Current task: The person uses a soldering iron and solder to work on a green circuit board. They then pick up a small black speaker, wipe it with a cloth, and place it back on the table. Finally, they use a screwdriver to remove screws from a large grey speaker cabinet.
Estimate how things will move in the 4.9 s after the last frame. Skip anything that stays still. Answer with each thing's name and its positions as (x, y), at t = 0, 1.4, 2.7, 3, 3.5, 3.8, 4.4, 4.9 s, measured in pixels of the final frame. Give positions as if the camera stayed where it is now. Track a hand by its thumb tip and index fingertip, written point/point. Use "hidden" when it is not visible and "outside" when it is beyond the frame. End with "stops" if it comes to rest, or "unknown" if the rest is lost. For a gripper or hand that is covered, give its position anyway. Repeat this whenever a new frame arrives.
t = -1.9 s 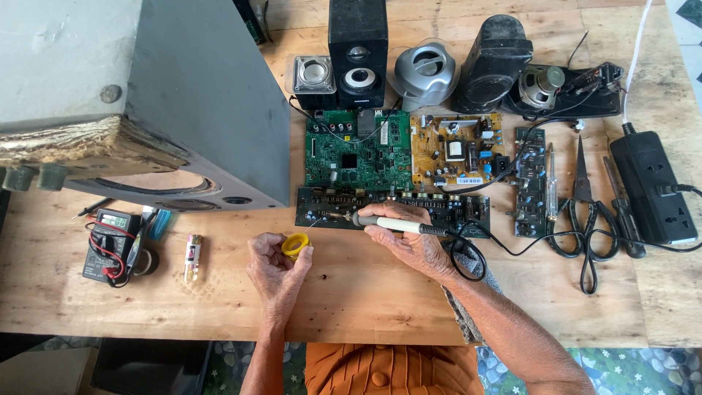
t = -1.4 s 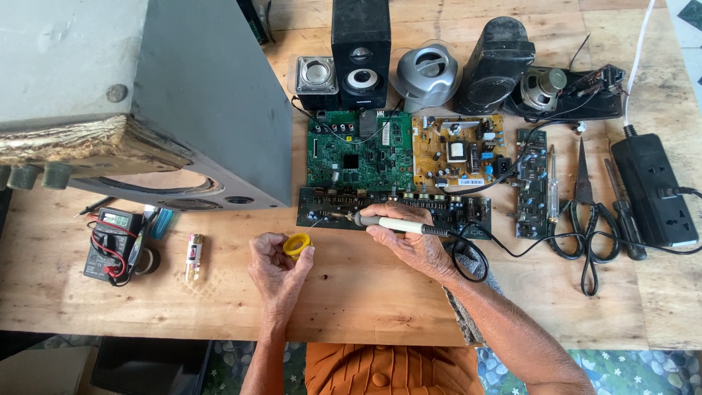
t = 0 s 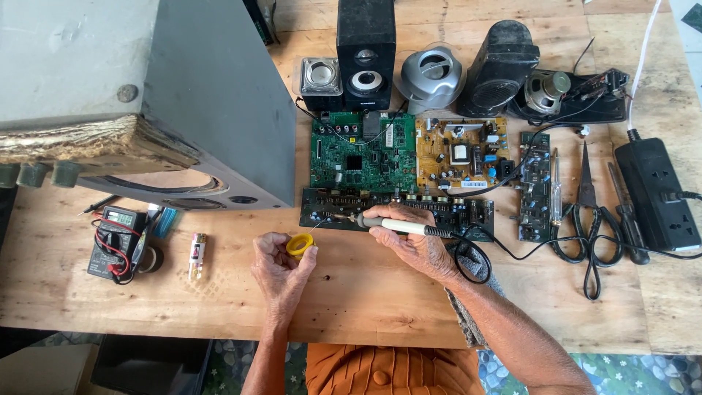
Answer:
white-handled soldering iron: (396, 225) (397, 226) (397, 226) (397, 225) (466, 187) (645, 130) (501, 156) (474, 168)
yellow solder wire spool: (299, 244) (300, 244) (298, 243) (302, 243) (309, 227) (357, 192) (363, 183) (360, 186)
left hand: (316, 246)/(285, 241) (316, 245)/(285, 240) (316, 246)/(285, 241) (318, 247)/(289, 241) (324, 232)/(290, 222) (372, 202)/(345, 184) (375, 192)/(352, 171) (372, 195)/(348, 176)
right hand: (367, 229)/(367, 215) (368, 230)/(367, 215) (368, 228)/(366, 216) (370, 228)/(368, 215) (442, 185)/(440, 169) (606, 122)/(622, 103) (470, 149)/(463, 141) (449, 164)/(452, 155)

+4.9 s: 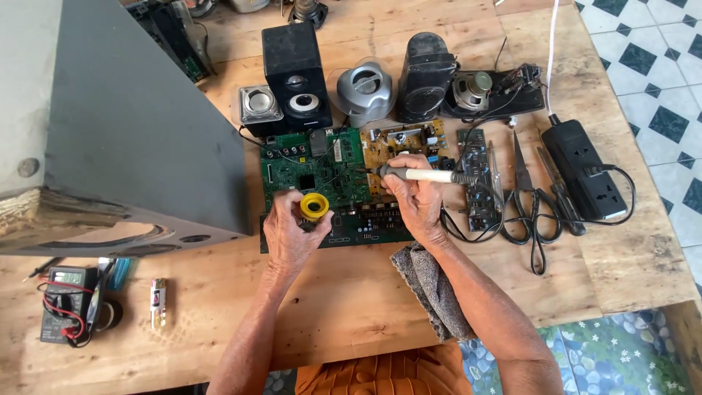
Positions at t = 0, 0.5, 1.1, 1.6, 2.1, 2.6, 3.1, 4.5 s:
white-handled soldering iron: (415, 173) (396, 203) (402, 187) (398, 185) (394, 186) stops
yellow solder wire spool: (314, 205) (310, 204) (319, 204) (337, 196) (336, 198) (332, 196) stops
left hand: (327, 212)/(300, 197) (323, 211)/(296, 196) (331, 212)/(305, 195) (346, 206)/(329, 185) (346, 206)/(327, 185) (345, 206)/(321, 185) stops
right hand: (391, 173)/(393, 164) (372, 192)/(376, 184) (384, 178)/(384, 171) (379, 177)/(382, 168) (381, 180)/(383, 173) (380, 184)/(381, 173) (376, 187)/(380, 181) (376, 186)/(380, 174)

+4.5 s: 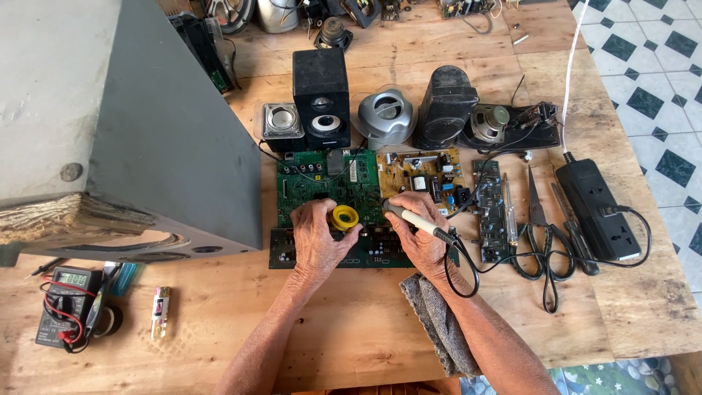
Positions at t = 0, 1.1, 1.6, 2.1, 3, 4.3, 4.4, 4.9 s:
white-handled soldering iron: (409, 216) (413, 216) (414, 216) (417, 217) (444, 212) (432, 210) stops
yellow solder wire spool: (344, 217) (341, 218) (343, 220) (342, 220) (344, 224) (353, 229) stops
left hand: (358, 225)/(334, 207) (355, 226)/(332, 208) (355, 229)/(334, 211) (355, 228)/(332, 212) (353, 237)/(337, 210) (359, 242)/(346, 216) stops
right hand: (392, 212)/(398, 200) (394, 210)/(401, 199) (393, 208)/(400, 201) (395, 206)/(402, 199) (415, 204)/(417, 203) (408, 205)/(412, 202) stops

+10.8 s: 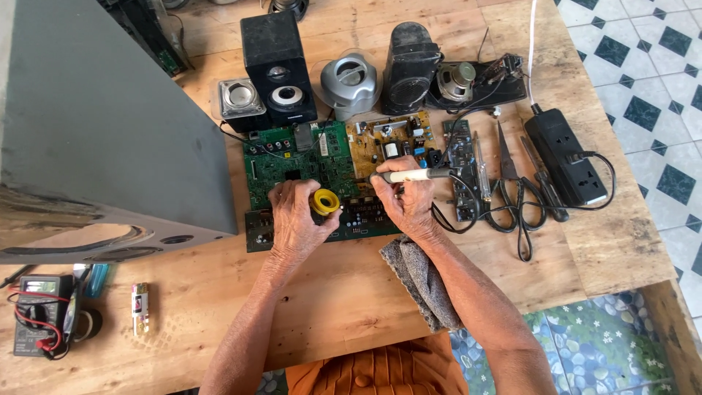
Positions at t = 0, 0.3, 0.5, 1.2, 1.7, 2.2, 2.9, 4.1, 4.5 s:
white-handled soldering iron: (400, 176) (402, 175) (401, 175) (400, 176) (393, 179) (394, 178) (672, 102) (550, 160) (558, 161)
yellow solder wire spool: (325, 201) (325, 201) (325, 203) (322, 203) (319, 201) (312, 200) (293, 264) (265, 288) (258, 292)
left hand: (335, 213)/(319, 189) (335, 211)/(318, 188) (335, 211)/(318, 189) (332, 211)/(314, 188) (328, 212)/(310, 186) (322, 210)/(304, 183) (310, 276)/(270, 247) (278, 293)/(245, 278) (271, 297)/(236, 288)
right hand: (376, 172)/(380, 168) (378, 171)/(381, 169) (376, 171)/(379, 169) (374, 171)/(377, 168) (368, 176)/(370, 171) (372, 176)/(375, 170) (627, 84)/(645, 73) (504, 191)/(531, 162) (522, 192)/(533, 170)

